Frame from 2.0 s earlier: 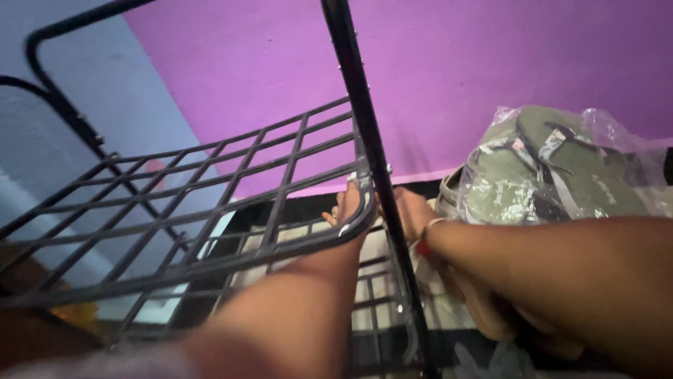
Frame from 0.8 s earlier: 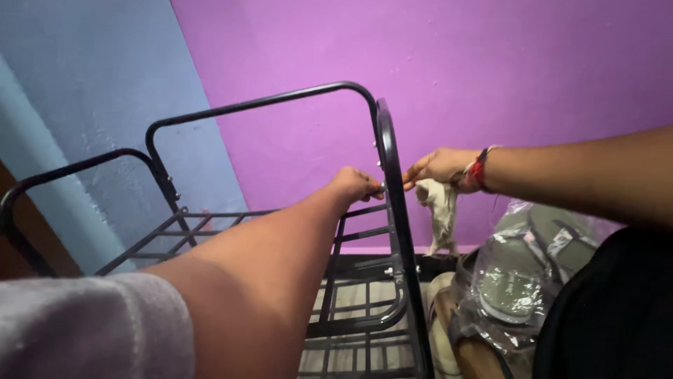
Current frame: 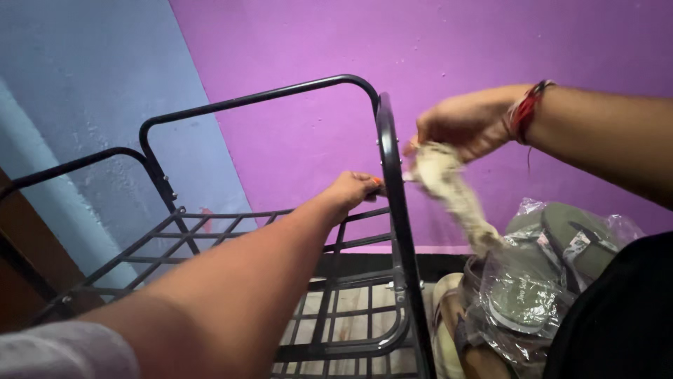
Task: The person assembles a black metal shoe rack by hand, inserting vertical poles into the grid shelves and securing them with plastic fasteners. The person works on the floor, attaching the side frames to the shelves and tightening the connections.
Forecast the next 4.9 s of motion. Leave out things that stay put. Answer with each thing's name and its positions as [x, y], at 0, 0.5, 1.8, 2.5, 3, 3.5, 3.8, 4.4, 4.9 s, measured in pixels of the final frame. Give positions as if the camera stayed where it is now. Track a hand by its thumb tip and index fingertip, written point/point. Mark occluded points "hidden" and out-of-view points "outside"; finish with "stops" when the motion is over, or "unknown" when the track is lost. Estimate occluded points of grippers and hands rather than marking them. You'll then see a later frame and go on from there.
cream cloth rag: [454, 195] [361, 229] stops
left hand: [378, 181]/[386, 186] [321, 203]/[316, 186] [375, 193]/[367, 197] [378, 168]/[382, 182] [376, 178]/[374, 190] [374, 177]/[376, 186] [376, 176]/[377, 186] [376, 174]/[379, 182] [376, 138]/[383, 145]
right hand: [413, 145]/[410, 156] [432, 159]/[431, 165] [409, 162]/[405, 170] [402, 171]/[400, 177] [397, 173]/[395, 177] [398, 174]/[395, 177] [399, 176]/[395, 178] [407, 170]/[403, 176] [396, 136]/[400, 145]

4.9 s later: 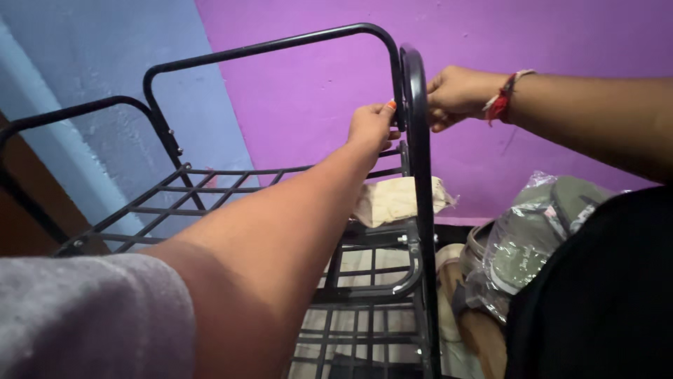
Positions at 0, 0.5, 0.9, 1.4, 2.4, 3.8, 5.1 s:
left hand: [393, 105]/[399, 114] [385, 101]/[387, 111] [388, 104]/[388, 111] [385, 88]/[389, 92] [394, 112]/[392, 113] [388, 130]/[387, 129] [386, 122]/[385, 129]
right hand: [416, 105]/[419, 115] [413, 95]/[415, 105] [415, 103]/[415, 107] [423, 76]/[421, 85] [414, 102]/[415, 106] [420, 118]/[416, 124] [416, 116]/[415, 124]

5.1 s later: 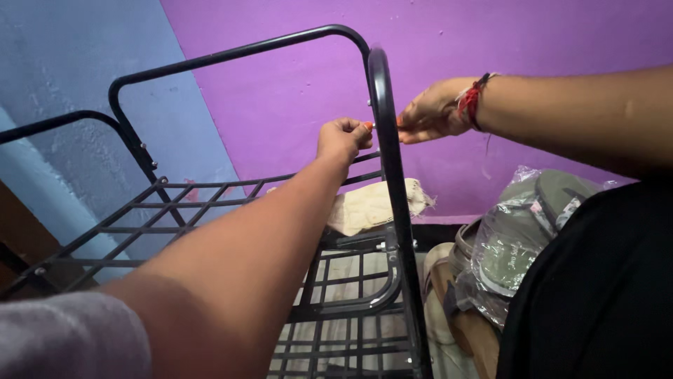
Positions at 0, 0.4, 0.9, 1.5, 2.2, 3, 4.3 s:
black metal shoe rack: [252, 251] [252, 252] [267, 252] [273, 254] [289, 276] [280, 267] [329, 264]
left hand: [370, 124]/[369, 131] [372, 119]/[373, 134] [326, 141]/[312, 128] [56, 262]/[67, 265] [72, 288]/[82, 281] [56, 291]/[21, 282] [158, 194]/[165, 195]
right hand: [398, 116]/[398, 124] [398, 120]/[397, 126] [408, 54]/[413, 67] [369, 50]/[363, 67] [65, 267]/[79, 262] [69, 283]/[76, 269] [167, 190]/[175, 188]

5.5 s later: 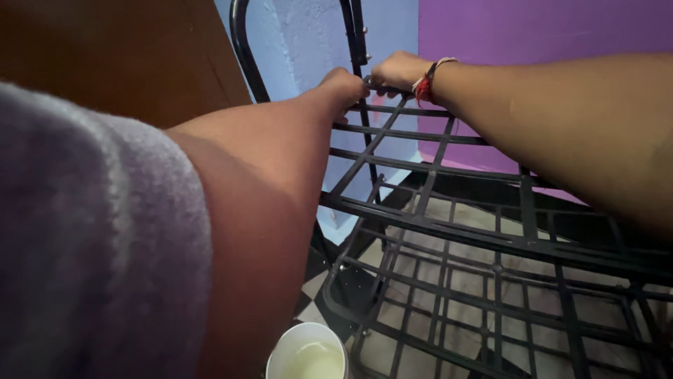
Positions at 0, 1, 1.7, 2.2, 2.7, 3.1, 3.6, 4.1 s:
black metal shoe rack: [515, 211] [521, 211] [511, 207] [526, 208] [497, 188] [492, 179] [494, 186] [497, 186]
left hand: [371, 92]/[363, 94] [371, 92]/[361, 99] [354, 68]/[351, 64] [364, 71]/[359, 82] [358, 74]/[360, 64] [356, 76]/[355, 64] [359, 73]/[359, 63] [356, 77]/[356, 62]

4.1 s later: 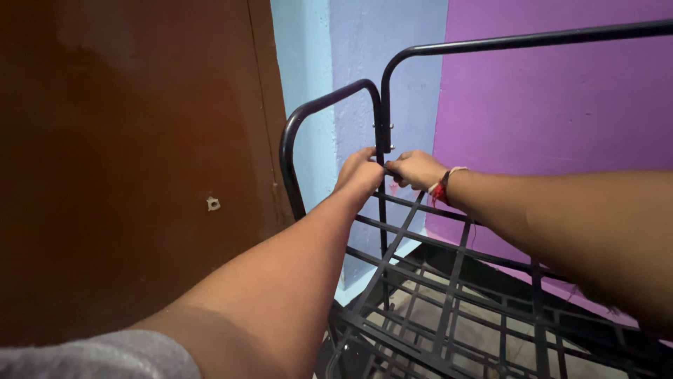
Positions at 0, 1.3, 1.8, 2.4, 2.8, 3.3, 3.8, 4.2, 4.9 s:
black metal shoe rack: [515, 295] [514, 292] [516, 285] [517, 288] [522, 288] [520, 287] [518, 291] [523, 294] [528, 305]
left hand: [380, 168]/[381, 153] [384, 173]/[375, 152] [391, 174]/[376, 152] [384, 172]/[378, 152] [390, 168]/[379, 148] [384, 179]/[376, 175] [378, 177]/[377, 167] [380, 175]/[378, 165] [392, 168]/[381, 150]
right hand: [390, 163]/[394, 176] [390, 168]/[395, 177] [393, 162]/[391, 175] [388, 165]/[394, 179] [391, 159]/[393, 167] [391, 162]/[393, 174] [392, 164]/[400, 179] [391, 162]/[395, 174] [403, 180]/[407, 171]

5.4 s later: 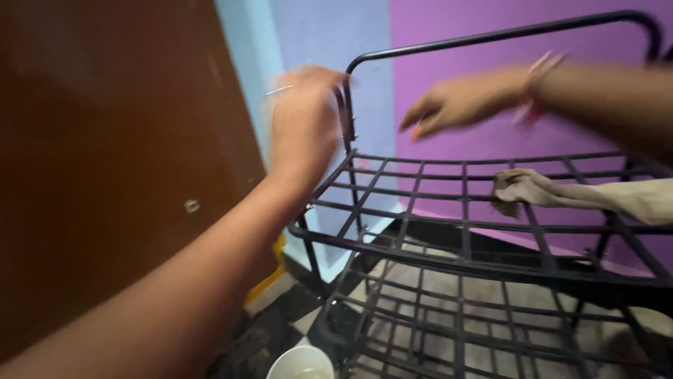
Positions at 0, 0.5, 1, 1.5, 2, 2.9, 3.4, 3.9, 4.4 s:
black metal shoe rack: [494, 253] [458, 243] [460, 233] [444, 228] [441, 230] [446, 244] [462, 240] [457, 239] [461, 235]
white plastic mug: [301, 365] [301, 365] [301, 365] [301, 365] [301, 365] [267, 352] outside hidden hidden
left hand: [334, 116]/[342, 84] [292, 145]/[293, 147] [307, 170]/[304, 176] [291, 165]/[302, 154] [257, 310]/[253, 306] [243, 345]/[230, 353] outside outside outside
right hand: [421, 132]/[413, 122] [505, 241]/[466, 183] [580, 218]/[473, 197] [563, 190]/[476, 186] [557, 204]/[471, 192] [516, 273]/[446, 204] [534, 285]/[453, 208] [534, 280]/[451, 212] [493, 267]/[446, 201]

